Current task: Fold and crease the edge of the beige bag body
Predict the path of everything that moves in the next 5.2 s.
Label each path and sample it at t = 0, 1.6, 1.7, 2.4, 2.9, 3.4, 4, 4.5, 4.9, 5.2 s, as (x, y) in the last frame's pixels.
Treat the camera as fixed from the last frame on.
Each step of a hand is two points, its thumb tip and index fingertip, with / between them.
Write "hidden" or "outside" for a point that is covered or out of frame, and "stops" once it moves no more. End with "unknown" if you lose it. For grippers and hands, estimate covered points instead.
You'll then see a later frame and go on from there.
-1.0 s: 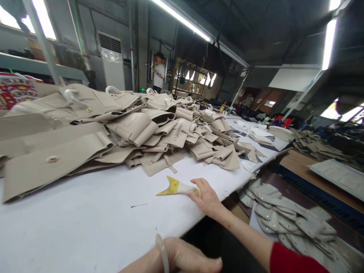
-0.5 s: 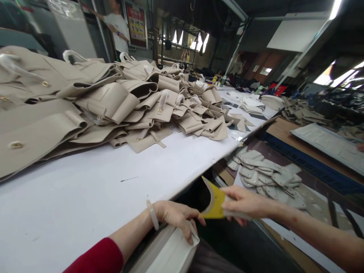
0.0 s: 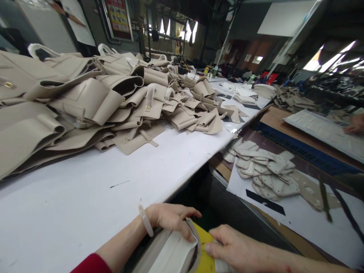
yellow forked creasing tool: (209, 256) (203, 226) (188, 211) (203, 207) (213, 205) (199, 204) (189, 209) (191, 213) (193, 221) (196, 239)
beige bag body: (169, 253) (181, 261) (183, 259) (180, 255) (174, 269) (175, 253) (181, 245) (183, 246) (180, 258) outside
left hand: (196, 249)/(201, 216) (185, 229)/(188, 233) (185, 227)/(189, 234) (177, 226)/(184, 236) (178, 229)/(167, 252) (177, 229)/(167, 207) (178, 231)/(181, 221) (179, 226)/(180, 228) (179, 228)/(180, 231) (182, 222)/(184, 236)
right hand: (207, 249)/(212, 258) (194, 213)/(189, 229) (182, 208)/(180, 228) unknown

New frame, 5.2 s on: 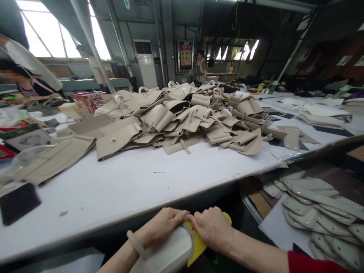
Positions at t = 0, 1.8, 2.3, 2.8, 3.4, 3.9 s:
yellow forked creasing tool: (200, 240) (113, 249) (108, 258) (112, 257) (116, 257) (127, 263)
beige bag body: (168, 253) hidden hidden hidden (138, 261) (140, 271)
right hand: (192, 217)/(199, 227) (81, 265)/(109, 243) outside/(103, 257) outside/(105, 257) outside/(109, 255) (98, 270)/(122, 258)

